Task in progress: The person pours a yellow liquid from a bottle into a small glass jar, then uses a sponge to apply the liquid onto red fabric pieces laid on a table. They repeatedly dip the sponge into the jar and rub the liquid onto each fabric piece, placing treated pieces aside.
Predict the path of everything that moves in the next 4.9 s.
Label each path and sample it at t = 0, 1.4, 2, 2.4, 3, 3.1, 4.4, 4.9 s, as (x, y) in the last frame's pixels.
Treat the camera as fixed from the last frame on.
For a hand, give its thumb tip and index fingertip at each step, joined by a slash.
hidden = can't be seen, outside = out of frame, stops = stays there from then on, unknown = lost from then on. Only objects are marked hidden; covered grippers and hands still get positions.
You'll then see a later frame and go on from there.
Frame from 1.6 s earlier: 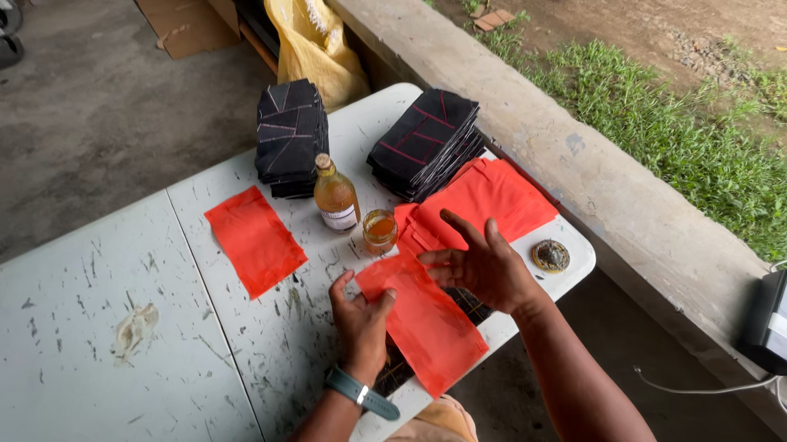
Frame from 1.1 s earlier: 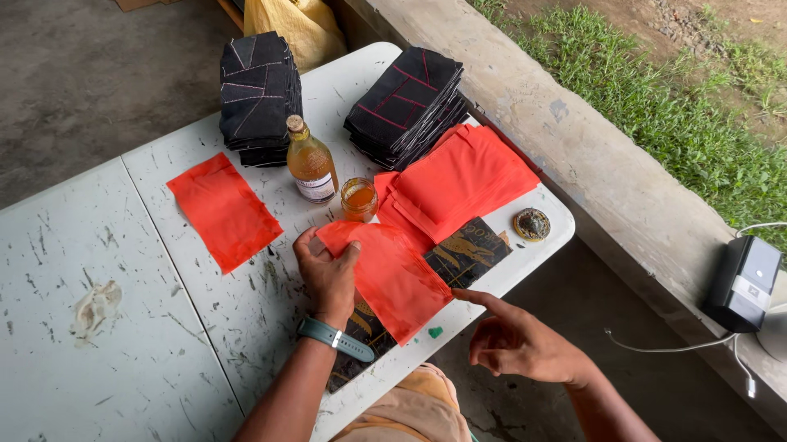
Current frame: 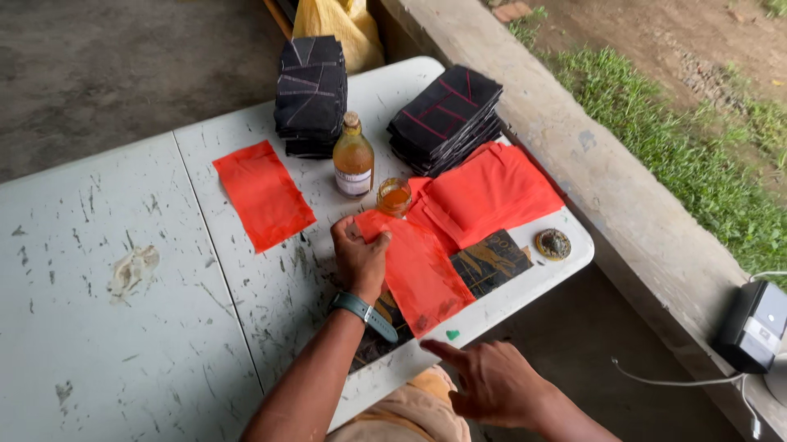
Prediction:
red fabric piece: (417, 273) (417, 272) (415, 275) (417, 272) (415, 269) (418, 283) (146, 268) (182, 204)
left hand: (389, 230)/(353, 218) (388, 232)/(354, 221) (388, 238)/(356, 224) (385, 233)/(354, 219) (389, 236)/(356, 219) (396, 239)/(365, 217) (183, 249)/(148, 229) (198, 197)/(149, 182)
right hand: (465, 389)/(432, 335) (432, 236)/(432, 213) (433, 230)/(428, 208) (473, 350)/(459, 304) (474, 351)/(453, 300) (475, 339)/(462, 289) (373, 218)/(348, 194) (481, 227)/(493, 199)

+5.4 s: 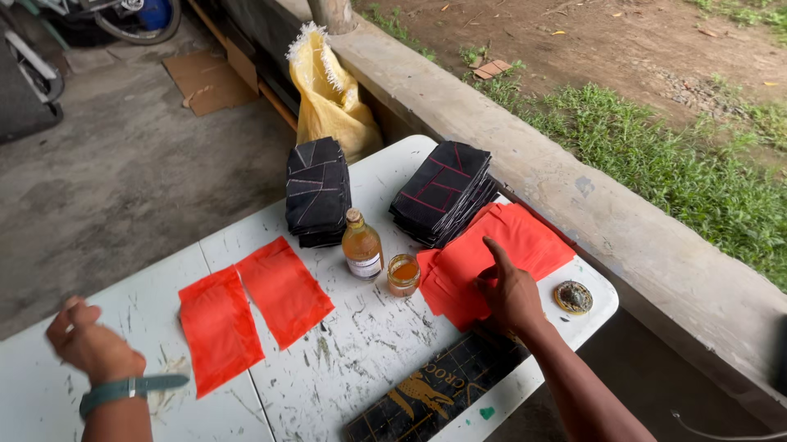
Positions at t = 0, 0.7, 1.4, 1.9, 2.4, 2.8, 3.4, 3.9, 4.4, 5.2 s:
red fabric piece: (504, 247) (480, 266) (470, 343) (461, 357) (466, 368) (462, 381) (462, 381) (471, 362) (456, 365) (451, 372)
left hand: (81, 302)/(73, 308) (470, 277)/(468, 283) (433, 376)/(420, 320) (422, 378)/(413, 341) (437, 397)/(431, 389) outside (507, 434)/(500, 385) (477, 346)/(465, 317) (437, 397)/(437, 355) (424, 416)/(432, 363)
right hand: (477, 285)/(487, 239) (501, 280)/(519, 233) (444, 237)/(412, 232) (460, 272)/(420, 259) (467, 305)/(445, 273) (474, 305)/(448, 257) (554, 365)/(531, 302) (506, 352)/(511, 288) (501, 342)/(514, 286) (542, 410)/(512, 349)

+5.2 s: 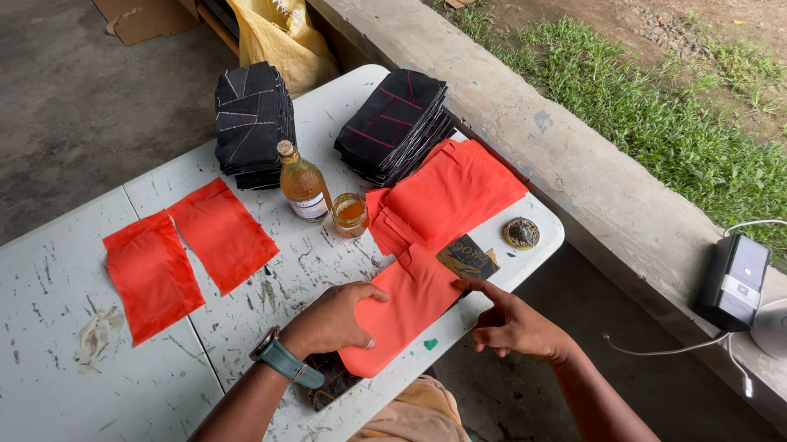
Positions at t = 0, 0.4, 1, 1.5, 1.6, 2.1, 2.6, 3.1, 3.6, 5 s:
left hand: (370, 346)/(381, 299) (361, 350)/(379, 291) (419, 322)/(439, 293) (397, 346)/(439, 275) (401, 347)/(437, 272) (358, 361)/(424, 282) (339, 356)/(422, 283) (326, 358)/(411, 285) (326, 355)/(410, 282) (339, 322)/(333, 322)
right hand: (479, 337)/(459, 286) (492, 333)/(471, 302) (496, 344)/(468, 294) (487, 342)/(456, 297) (481, 357)/(449, 318) (465, 365)/(439, 301) (395, 435)/(358, 363) (462, 331)/(445, 279) (450, 364)/(418, 305) (364, 225)/(358, 220)

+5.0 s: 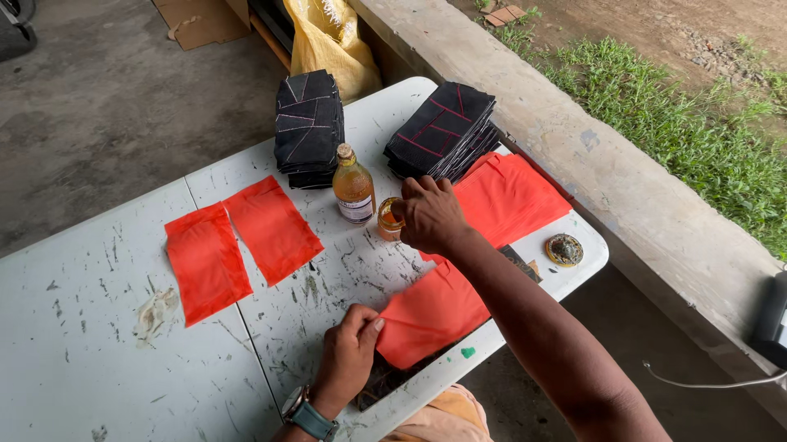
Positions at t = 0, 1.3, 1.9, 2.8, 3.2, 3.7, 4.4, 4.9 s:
red fabric piece: (434, 313) (424, 317) (422, 314) (417, 319) (421, 312) (421, 312) (440, 308) (427, 318)
left hand: (382, 321)/(375, 320) (382, 342)/(450, 286) (375, 349)/(448, 288) (378, 341)/(442, 286) outside/(551, 403) (537, 421)/(541, 399) (434, 278)/(431, 274) (417, 300)/(412, 286)
right hand: (410, 227)/(403, 222) (474, 404)/(441, 334) outside/(397, 365) (519, 315)/(486, 277) (524, 277)/(519, 241) (528, 258)/(533, 218) (416, 218)/(392, 222) (447, 221)/(407, 211)

